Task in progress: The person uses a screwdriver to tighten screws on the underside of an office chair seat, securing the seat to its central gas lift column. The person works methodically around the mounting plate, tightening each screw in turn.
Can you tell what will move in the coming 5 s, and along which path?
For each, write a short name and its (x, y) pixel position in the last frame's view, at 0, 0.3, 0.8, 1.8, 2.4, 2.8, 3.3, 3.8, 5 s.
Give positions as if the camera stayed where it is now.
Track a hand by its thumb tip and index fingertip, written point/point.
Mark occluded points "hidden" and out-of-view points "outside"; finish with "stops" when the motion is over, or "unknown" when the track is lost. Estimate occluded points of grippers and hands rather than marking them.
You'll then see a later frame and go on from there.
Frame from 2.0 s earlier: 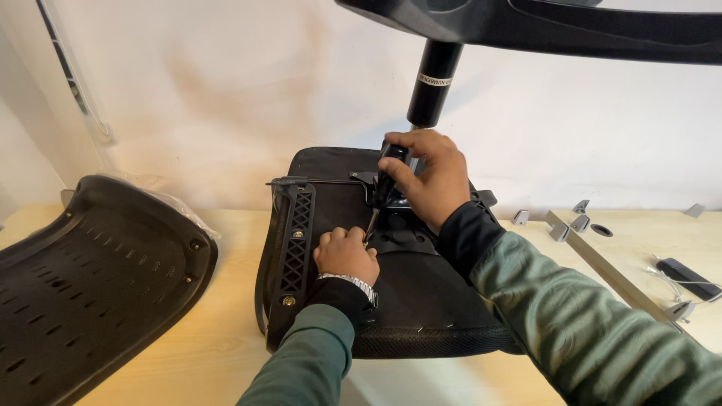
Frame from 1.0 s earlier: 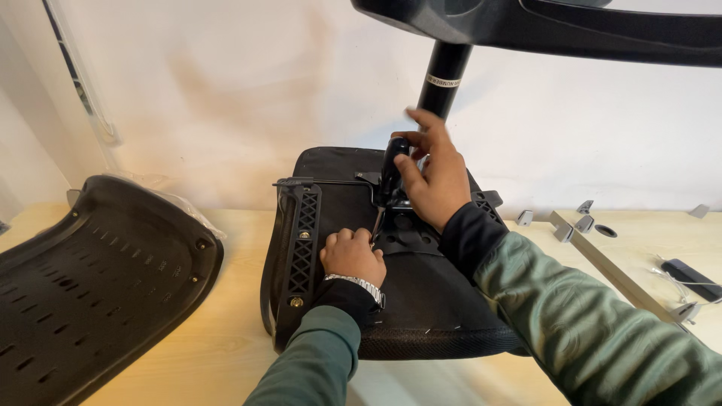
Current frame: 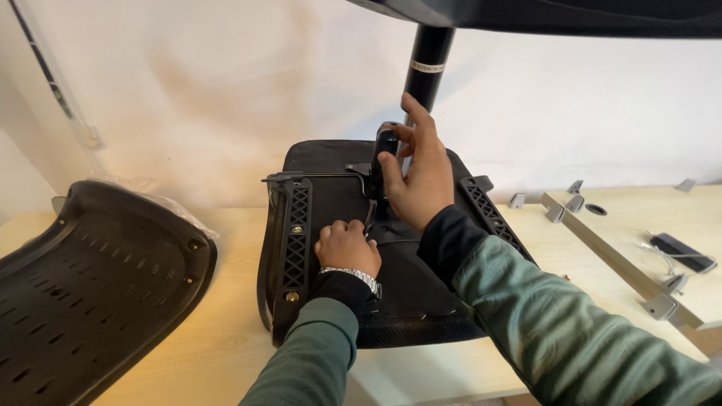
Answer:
right hand: (385, 157)/(409, 95) (375, 159)/(377, 128) (378, 161)/(378, 131) (381, 151)/(383, 120) (378, 154)/(391, 127) (382, 152)/(393, 128) (373, 155)/(383, 128) (382, 154)/(395, 124) (381, 160)/(376, 121)

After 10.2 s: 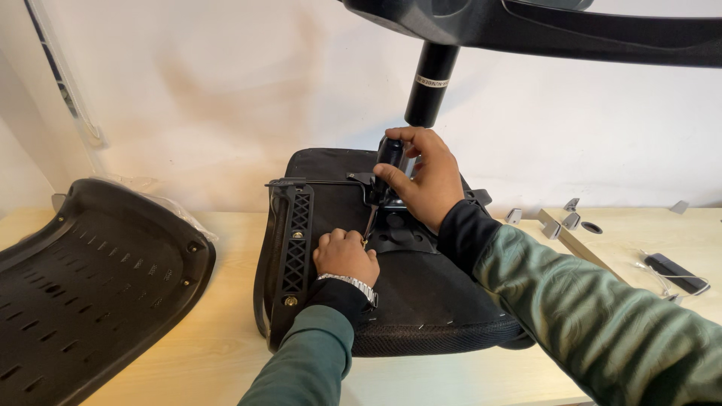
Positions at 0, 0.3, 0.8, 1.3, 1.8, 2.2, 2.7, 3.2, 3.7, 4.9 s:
right hand: (381, 172)/(391, 138) (381, 169)/(391, 139) (383, 169)/(389, 138) (392, 165)/(404, 117) (398, 165)/(397, 132) (396, 166)/(394, 132) (390, 169)/(397, 135) (389, 172)/(396, 139) (390, 169)/(393, 133) (394, 172)/(390, 133)

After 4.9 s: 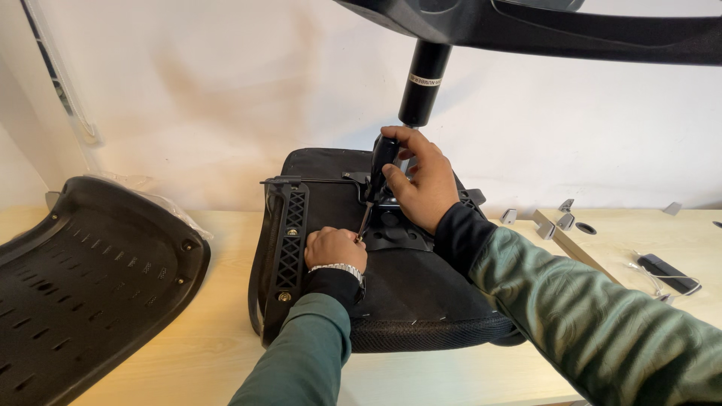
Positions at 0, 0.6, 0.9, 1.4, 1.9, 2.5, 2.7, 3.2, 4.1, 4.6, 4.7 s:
right hand: (389, 171)/(386, 132) (386, 175)/(383, 131) (373, 180)/(382, 133) (382, 176)/(381, 133) (371, 169)/(387, 138) (364, 170)/(381, 129) (372, 166)/(380, 128) (384, 161)/(381, 124) (362, 160)/(376, 129) (382, 156)/(378, 125) (367, 158)/(378, 127)

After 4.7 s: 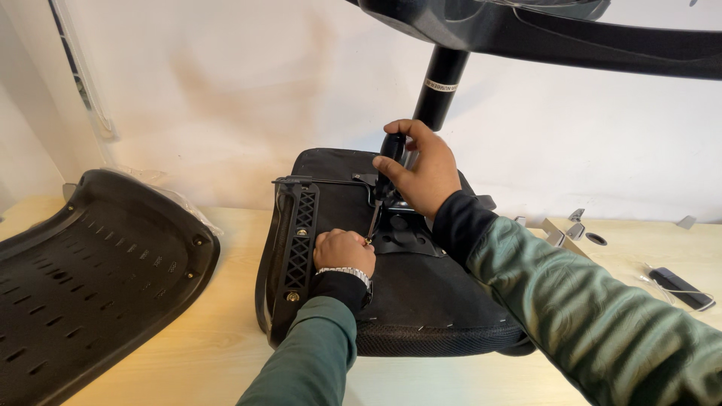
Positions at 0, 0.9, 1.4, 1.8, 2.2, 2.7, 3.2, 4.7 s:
black-handled screwdriver: (382, 185) (378, 183) (379, 184) (385, 187) (422, 197) (453, 239) (458, 237) (422, 249)
metal screw: (368, 241) (369, 242) (367, 242) (365, 241) (363, 242) (358, 246) stops
left hand: (369, 245)/(362, 245) (369, 245)/(363, 245) (371, 245)/(361, 246) (371, 242)/(358, 244) (368, 244)/(357, 245) (362, 249)/(358, 243) (363, 252)/(348, 255) (366, 251)/(353, 254)
right hand: (377, 162)/(389, 131) (385, 159)/(383, 123) (377, 160)/(381, 129) (402, 164)/(397, 134) (448, 182)/(457, 152) (484, 229)/(497, 211) (494, 228)/(502, 212) (457, 247)/(464, 238)

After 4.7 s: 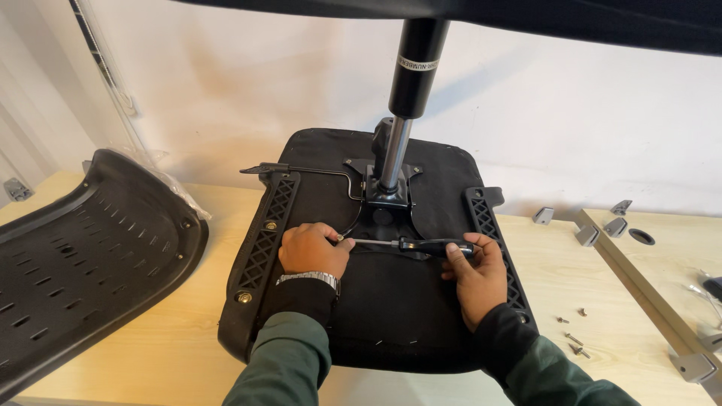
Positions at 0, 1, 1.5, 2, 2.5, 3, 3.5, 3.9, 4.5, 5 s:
black-handled screwdriver: (413, 245) (411, 245) (413, 246) (423, 246) (556, 308) (588, 359) (579, 368) (594, 374) (586, 344) (582, 232)
metal screw: (340, 239) (347, 240) (342, 235) (355, 218) outside (665, 309) (634, 323) (638, 326) (637, 335) (637, 335)
left hand: (350, 243)/(336, 245) (350, 248)/(340, 241) (343, 239)/(331, 242) (347, 220)/(338, 213) (566, 265)/(540, 256) (588, 290)/(569, 296) (568, 309)/(529, 301) (571, 320)/(529, 308) (606, 305)/(561, 291) (645, 240)/(601, 219)
right hand: (451, 247)/(463, 237) (448, 249)/(456, 238) (452, 248)/(460, 239) (464, 241)/(468, 230) (579, 255)/(566, 262) (575, 291)/(565, 285) (582, 319)/(580, 324) (583, 322)/(581, 323) (585, 293)/(589, 300) (600, 178)/(601, 189)

